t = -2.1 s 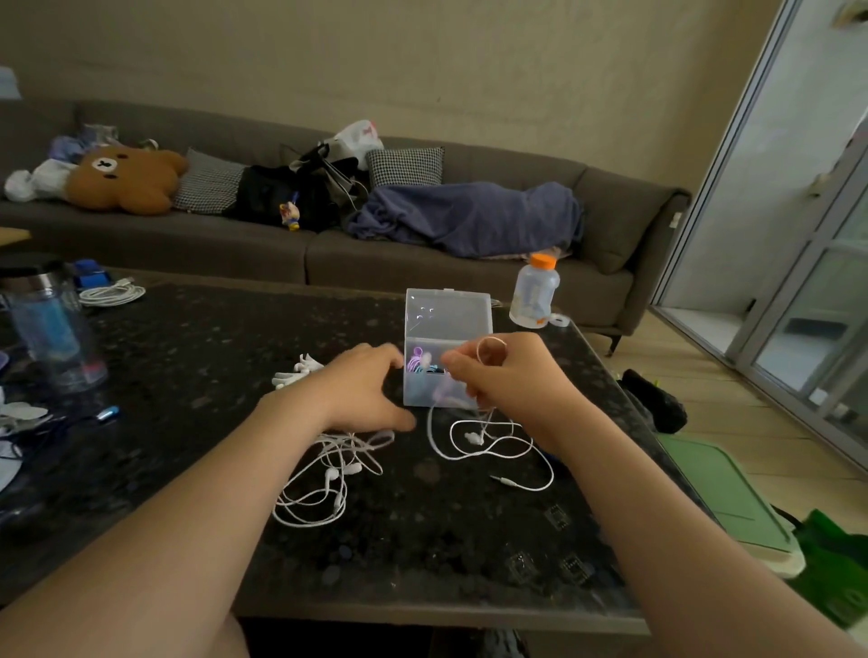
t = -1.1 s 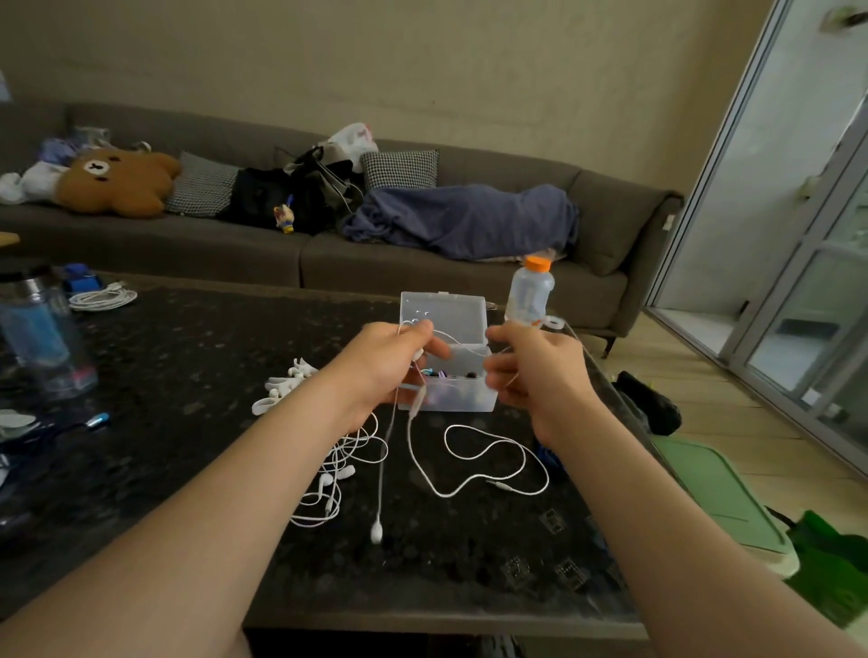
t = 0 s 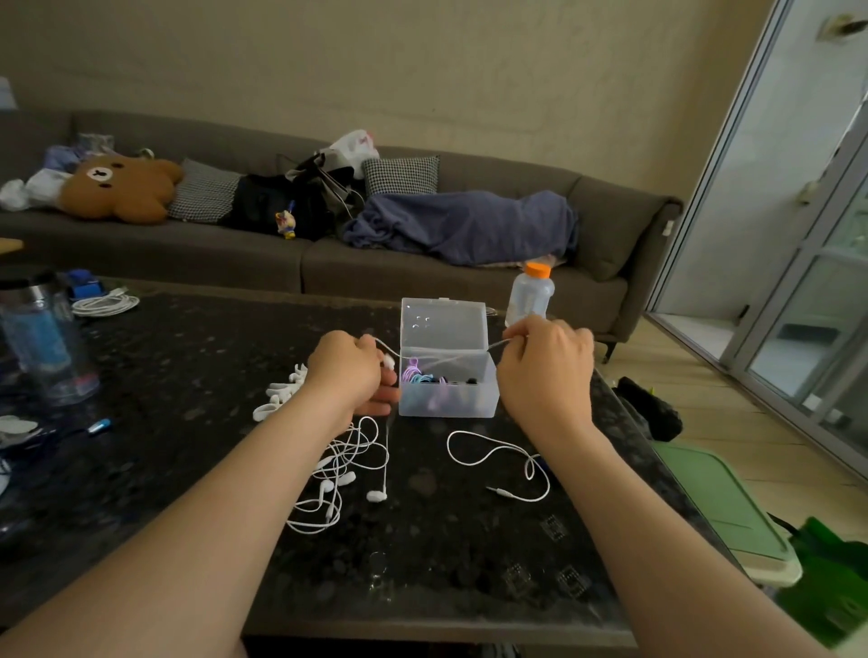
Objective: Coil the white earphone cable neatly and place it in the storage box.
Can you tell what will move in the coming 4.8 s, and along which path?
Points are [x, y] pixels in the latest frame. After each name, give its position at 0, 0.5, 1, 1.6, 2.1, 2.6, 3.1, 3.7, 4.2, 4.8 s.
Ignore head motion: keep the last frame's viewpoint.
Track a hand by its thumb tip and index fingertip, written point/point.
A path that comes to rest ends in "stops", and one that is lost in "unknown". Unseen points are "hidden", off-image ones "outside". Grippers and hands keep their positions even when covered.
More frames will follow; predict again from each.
white wired earphones: [448, 366] [453, 410] [472, 365] [483, 446] [432, 376] [470, 396] [431, 363] [451, 369] [423, 357] [452, 346]
left hand: [367, 338]/[383, 361] [454, 372]/[476, 364] [450, 338]/[456, 367] [432, 355]/[433, 382] [439, 328]/[457, 339] [427, 367]/[450, 386] [434, 329]/[462, 332] [440, 368]/[468, 391] [425, 327]/[451, 338] [443, 341]/[476, 355]
right hand: [519, 339]/[513, 331] [490, 305]/[463, 298] [521, 386]/[527, 371] [457, 349]/[457, 371] [470, 372]/[461, 390] [457, 343]/[454, 361] [446, 385]/[439, 390] [490, 342]/[487, 356] [441, 389]/[439, 414] [493, 344]/[478, 359]

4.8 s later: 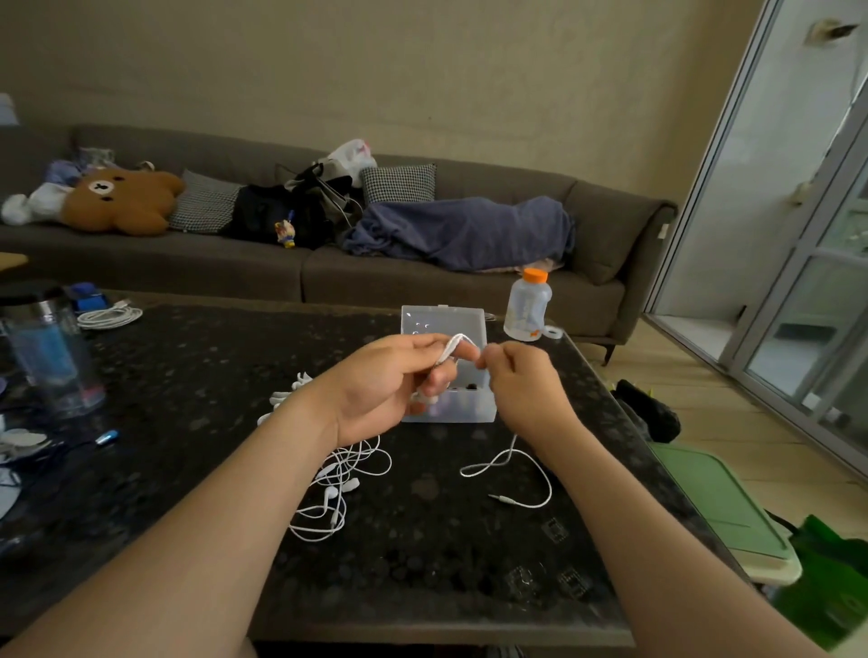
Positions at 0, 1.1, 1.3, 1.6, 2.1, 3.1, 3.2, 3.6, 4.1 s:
white wired earphones: [452, 353] [446, 364] [449, 357] [432, 361] [450, 362] [452, 358] [444, 355] [427, 357] [409, 416]
left hand: [443, 349]/[475, 361] [443, 351]/[474, 364] [442, 340]/[475, 340] [420, 355]/[446, 354] [442, 357]/[478, 364] [451, 346]/[474, 372] [442, 339]/[468, 357] [424, 334]/[445, 344] [434, 364]/[442, 387]
right hand: [492, 350]/[477, 365] [480, 361]/[466, 371] [444, 393]/[437, 409] [432, 383]/[431, 415] [483, 358]/[469, 371] [476, 351]/[466, 367] [469, 360]/[458, 377] [433, 387]/[430, 402] [418, 375]/[437, 363]

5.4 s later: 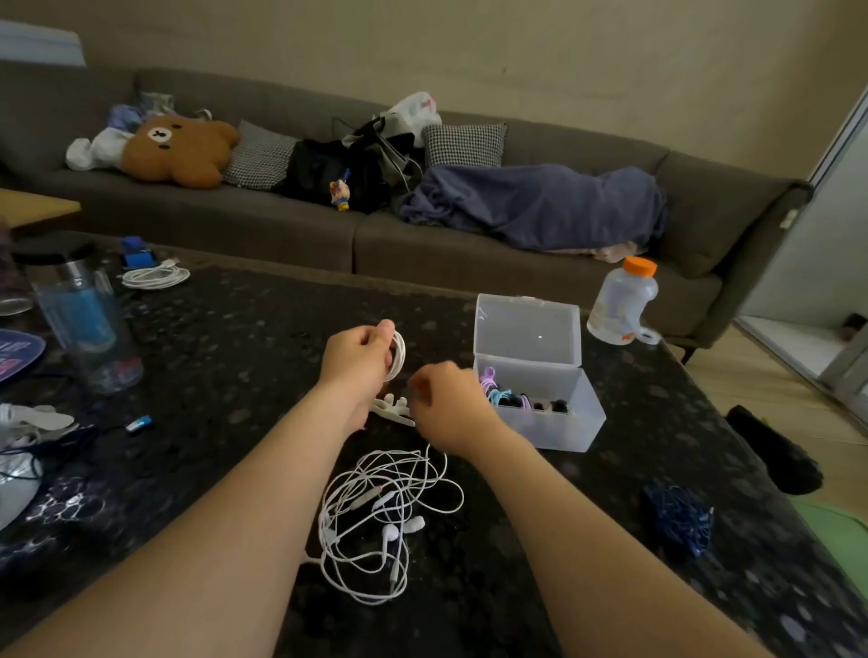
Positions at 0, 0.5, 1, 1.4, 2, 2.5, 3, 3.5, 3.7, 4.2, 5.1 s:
white wired earphones: [396, 355] [393, 353] [455, 331] [492, 368] [510, 368] [516, 350] [521, 341] [543, 347] [532, 354] [534, 340] [552, 338]
white plastic clip: [397, 407] [400, 411] [468, 331] [504, 365] [528, 353] [546, 350] [535, 335] [537, 344] [539, 347] [535, 345] [562, 337]
left hand: [385, 318]/[393, 355] [375, 318]/[394, 345] [441, 310]/[459, 338] [489, 329]/[492, 360] [491, 324]/[506, 359] [492, 322]/[516, 352] [497, 323]/[521, 338] [529, 324]/[542, 336] [570, 352]/[559, 352] [519, 314]/[536, 316] [537, 309]/[549, 312]
right hand: [417, 402]/[410, 383] [403, 427]/[404, 406] [468, 337]/[469, 312] [495, 371]/[496, 342] [526, 378]/[528, 334] [523, 371]/[535, 343] [517, 370]/[511, 337] [526, 367]/[527, 332] [534, 369]/[538, 340] [549, 362]/[548, 341] [551, 364]/[565, 329]

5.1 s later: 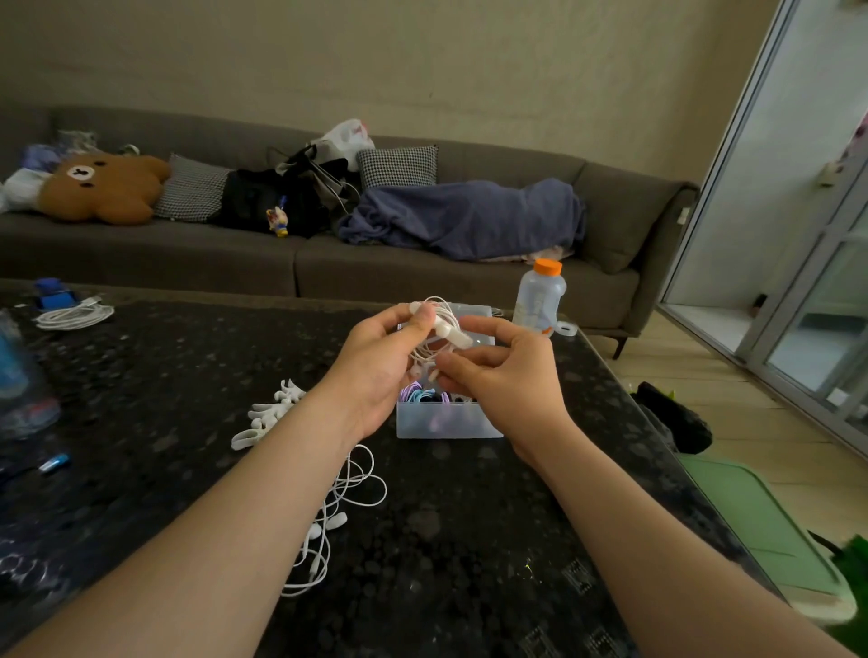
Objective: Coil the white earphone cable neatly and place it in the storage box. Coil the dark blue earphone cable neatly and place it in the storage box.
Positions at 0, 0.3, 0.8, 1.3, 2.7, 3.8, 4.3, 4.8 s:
white wired earphones: [434, 332] [439, 342] [427, 352] hidden [413, 392] stops
white plastic clip: [452, 332] [453, 338] [419, 341] hidden [420, 389] stops
white earphones with pink remote: [339, 501] [339, 501] [339, 501] [339, 501] [339, 501] [386, 437] [406, 414] [383, 394]
white wired earphones: [317, 535] [317, 535] [317, 535] [317, 535] [317, 535] [373, 485] [375, 495] [377, 456]
left hand: [427, 309]/[442, 311] [431, 319]/[447, 326] [427, 342]/[429, 337] [437, 400]/[431, 378] [366, 417]/[381, 406] [400, 382]/[386, 340] [431, 384]/[442, 387] [352, 329]/[362, 324]
right hand: [443, 356]/[456, 325] [445, 343]/[464, 325] [483, 364]/[473, 349] [498, 379]/[492, 373] [378, 472]/[380, 469] [460, 330]/[454, 329] [487, 320]/[474, 324] [461, 387]/[465, 393]

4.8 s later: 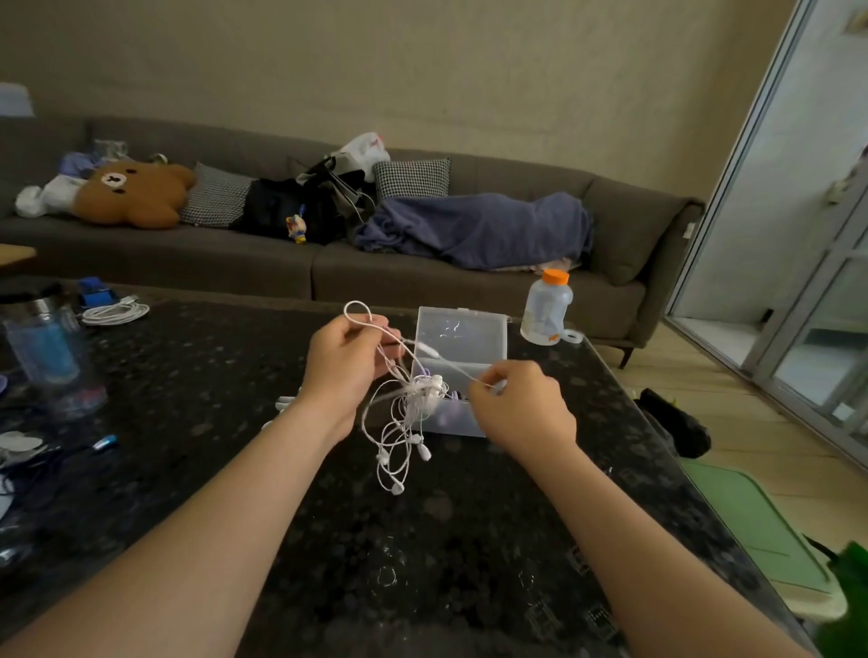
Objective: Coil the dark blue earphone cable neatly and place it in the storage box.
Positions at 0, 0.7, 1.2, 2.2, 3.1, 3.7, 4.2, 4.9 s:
white earphones with pink remote: [404, 387] [399, 411] [398, 435] [421, 453] [407, 383] [405, 397] [471, 385] [471, 414]
white wired earphones: [399, 441] [379, 448] [362, 475] [375, 481] [415, 433] [413, 460] [431, 505] [431, 505]
left hand: [377, 328]/[386, 324] [362, 357]/[364, 377] [361, 374]/[345, 401] [435, 371]/[431, 360] [351, 340]/[357, 368] [341, 428]/[336, 408] [396, 420]/[371, 424] [433, 387]/[431, 416]
right hand: [474, 382]/[478, 389] [513, 361]/[518, 378] [517, 364]/[509, 389] [440, 411]/[433, 433] [502, 399]/[509, 414] [537, 365]/[545, 378] [511, 303]/[524, 310] [504, 475]/[523, 450]

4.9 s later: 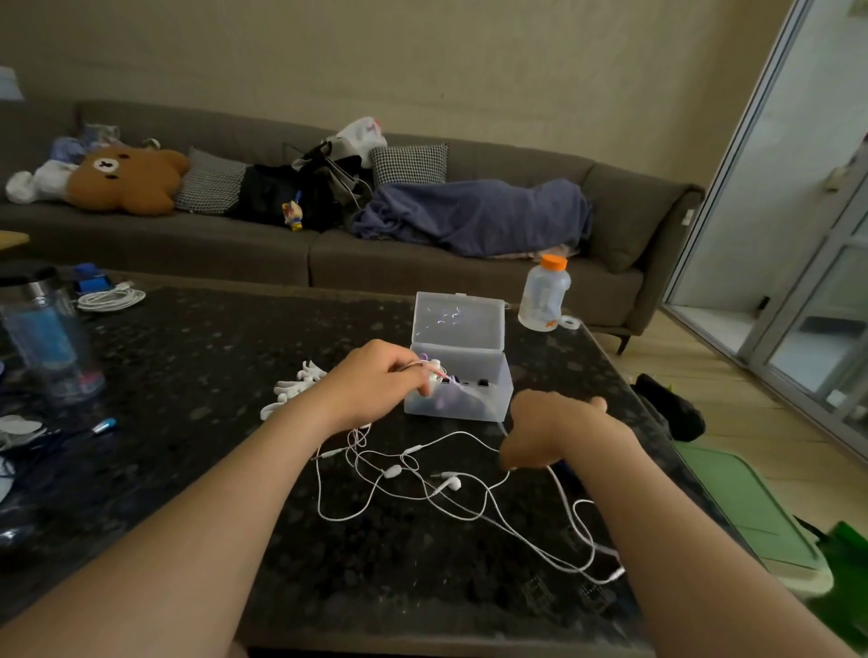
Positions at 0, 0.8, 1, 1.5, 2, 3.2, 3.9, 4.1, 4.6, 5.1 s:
white earphones with pink remote: [468, 393] [425, 329] [442, 326] [460, 314] [468, 341] [481, 462] [476, 434] [432, 371] [455, 357] [421, 361]
left hand: [431, 369]/[428, 398] [323, 286]/[340, 286] [384, 290]/[395, 299] [438, 357]/[443, 349] [397, 418]/[406, 437] [406, 390]/[424, 413] [425, 297]/[444, 311] [410, 302]/[435, 319] [444, 351]/[460, 384] [423, 317]/[447, 336]
right hand: [501, 455]/[520, 431] [499, 422]/[510, 436] [516, 332]/[510, 350] [479, 323]/[477, 345] [589, 271]/[572, 267] [440, 359]/[443, 372] [455, 358]/[441, 389] [442, 386]/[438, 418] [487, 339]/[472, 354] [429, 395]/[422, 429]

